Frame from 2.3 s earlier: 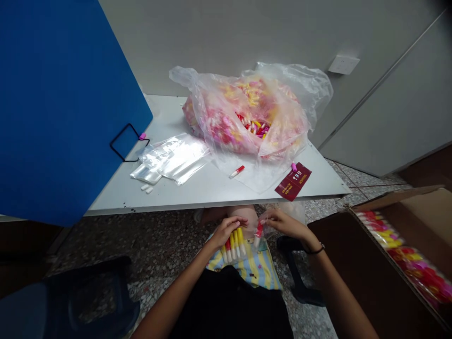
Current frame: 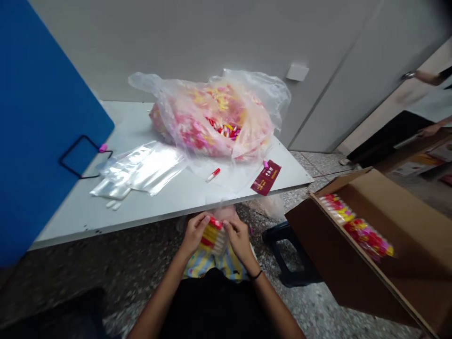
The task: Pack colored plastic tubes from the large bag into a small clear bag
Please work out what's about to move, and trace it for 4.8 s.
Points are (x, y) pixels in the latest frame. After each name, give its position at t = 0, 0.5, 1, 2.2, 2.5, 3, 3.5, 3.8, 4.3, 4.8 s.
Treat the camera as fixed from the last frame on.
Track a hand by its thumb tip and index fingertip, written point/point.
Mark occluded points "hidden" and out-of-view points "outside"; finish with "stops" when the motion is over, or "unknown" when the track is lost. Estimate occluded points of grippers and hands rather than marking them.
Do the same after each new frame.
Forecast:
small clear bag of red and yellow tubes: (213, 236) (231, 252) (234, 252) (221, 248) (216, 250) (215, 251) (221, 255) (222, 256) stops
red and white plastic tube: (220, 227) (231, 233) (235, 240) hidden hidden hidden hidden hidden hidden hidden
red and white plastic tube: (213, 175) (213, 175) (213, 175) (213, 175) (219, 176) (232, 179) (229, 221) (228, 237) (231, 236) (234, 235)
left hand: (211, 216)/(213, 222) (226, 224)/(225, 230) (232, 228)/(228, 232) (221, 231)/(224, 230) (216, 224)/(222, 234) (214, 225)/(225, 215) (226, 230)/(234, 229) (228, 230)/(234, 236) (230, 232)/(236, 229) (231, 235)/(238, 228)
right hand: (225, 221)/(221, 227) (236, 223)/(233, 232) (243, 222)/(234, 230) (227, 195)/(224, 193) (210, 176)/(209, 172) (229, 179)/(235, 167) (232, 220)/(224, 213) (233, 225)/(227, 228) (237, 224)/(233, 226) (235, 227)/(230, 233)

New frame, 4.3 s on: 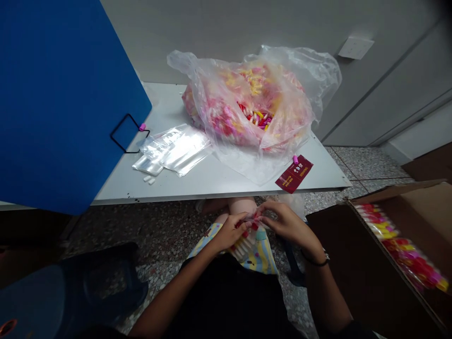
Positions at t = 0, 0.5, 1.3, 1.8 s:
left hand: (253, 223)/(258, 220) (254, 226)/(260, 220) (246, 213)/(249, 209) (248, 214)/(246, 223)
right hand: (262, 217)/(258, 217) (259, 219)/(253, 224) (257, 224)/(254, 234) (254, 225)/(249, 237)

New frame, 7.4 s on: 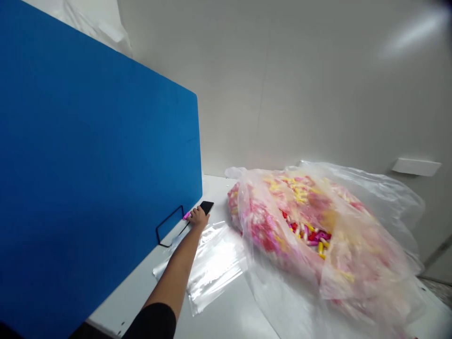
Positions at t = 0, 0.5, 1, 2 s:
left hand: (207, 215)/(200, 209) (203, 286)/(199, 261) outside outside

